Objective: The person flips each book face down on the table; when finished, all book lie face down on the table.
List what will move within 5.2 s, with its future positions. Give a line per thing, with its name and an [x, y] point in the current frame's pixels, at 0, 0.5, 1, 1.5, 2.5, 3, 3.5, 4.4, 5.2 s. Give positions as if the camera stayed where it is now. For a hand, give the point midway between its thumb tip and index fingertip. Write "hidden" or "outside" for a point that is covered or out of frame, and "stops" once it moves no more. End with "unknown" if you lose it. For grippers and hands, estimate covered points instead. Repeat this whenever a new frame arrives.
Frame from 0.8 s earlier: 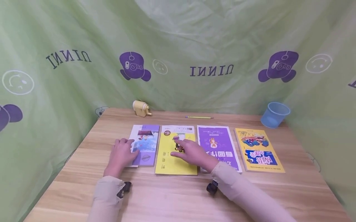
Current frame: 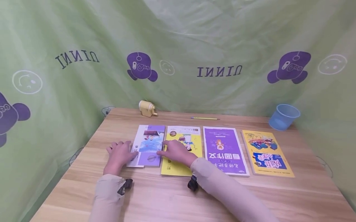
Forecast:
left hand: [132, 148] [135, 151] [135, 151] [136, 152] [134, 154] [134, 153] [136, 149] [147, 144] [150, 142]
right hand: [159, 149] [158, 156] [157, 158] [156, 157] [155, 156] [152, 154] [156, 145] [155, 139] [154, 138]

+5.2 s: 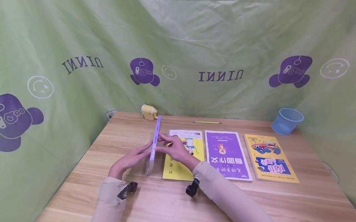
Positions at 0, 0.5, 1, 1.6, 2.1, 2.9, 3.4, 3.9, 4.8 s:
small lavender illustrated book: [154, 146] [155, 145] [156, 145] [157, 146] [156, 146] [151, 146] [148, 149] [147, 150] [149, 152]
left hand: [151, 146] [153, 146] [153, 146] [152, 145] [152, 144] [143, 144] [135, 149] [131, 150] [132, 154]
right hand: [156, 141] [157, 141] [158, 141] [158, 141] [156, 141] [157, 150] [154, 155] [153, 158] [156, 160]

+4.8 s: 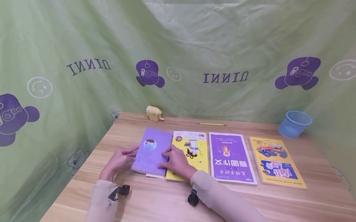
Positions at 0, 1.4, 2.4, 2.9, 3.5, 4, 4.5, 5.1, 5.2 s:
left hand: [136, 154] [136, 156] [167, 152] [175, 157] [174, 158] stops
right hand: [159, 161] [159, 161] [185, 150] [200, 153] [201, 156] [199, 157] [199, 159] [199, 165] [200, 166]

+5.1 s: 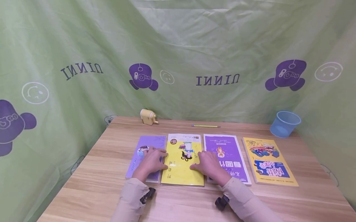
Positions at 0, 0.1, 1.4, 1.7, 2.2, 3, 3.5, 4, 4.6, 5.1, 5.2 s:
yellow book with white top band: [183, 159] [183, 159] [183, 158] [183, 156] [182, 155] [188, 152] [190, 152] [193, 153] stops
left hand: [168, 162] [168, 163] [168, 163] [169, 162] [176, 161] [183, 159] [187, 158] [191, 156] [193, 154] [193, 153] [192, 151]
right hand: [194, 167] [195, 168] [198, 153] [201, 150] [203, 148] [202, 142] [202, 141] [201, 140] stops

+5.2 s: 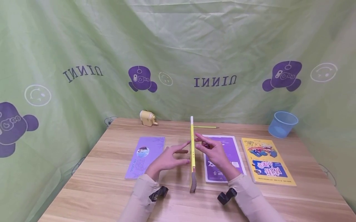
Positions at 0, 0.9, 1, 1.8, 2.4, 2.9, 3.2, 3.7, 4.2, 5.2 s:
yellow book with white top band: [193, 154] [189, 155] [188, 155] [181, 156] [177, 157] [180, 159] [182, 160] stops
left hand: [190, 151] [186, 143] [184, 143] [171, 146] [163, 150] [162, 156] [164, 159] [164, 164] [163, 164] [186, 156]
right hand: [197, 140] [191, 155] [190, 156] [186, 159] [185, 161] [188, 162] [190, 162] [191, 163] [189, 163] [201, 153]

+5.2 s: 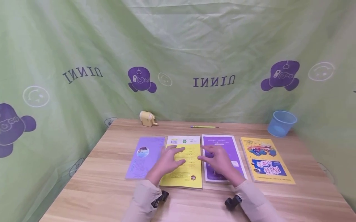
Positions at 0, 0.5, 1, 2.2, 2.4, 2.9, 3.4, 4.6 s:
purple book with white border: [223, 158] [223, 158] [223, 158] [223, 158] [223, 158] [224, 159] [223, 157] [231, 154]
left hand: [185, 156] [206, 161] [215, 165] [211, 169] [210, 169] [210, 170] [210, 170] [228, 164]
right hand: [200, 153] [230, 151] [236, 154] [236, 158] [235, 159] [236, 157] [240, 152] [246, 145]

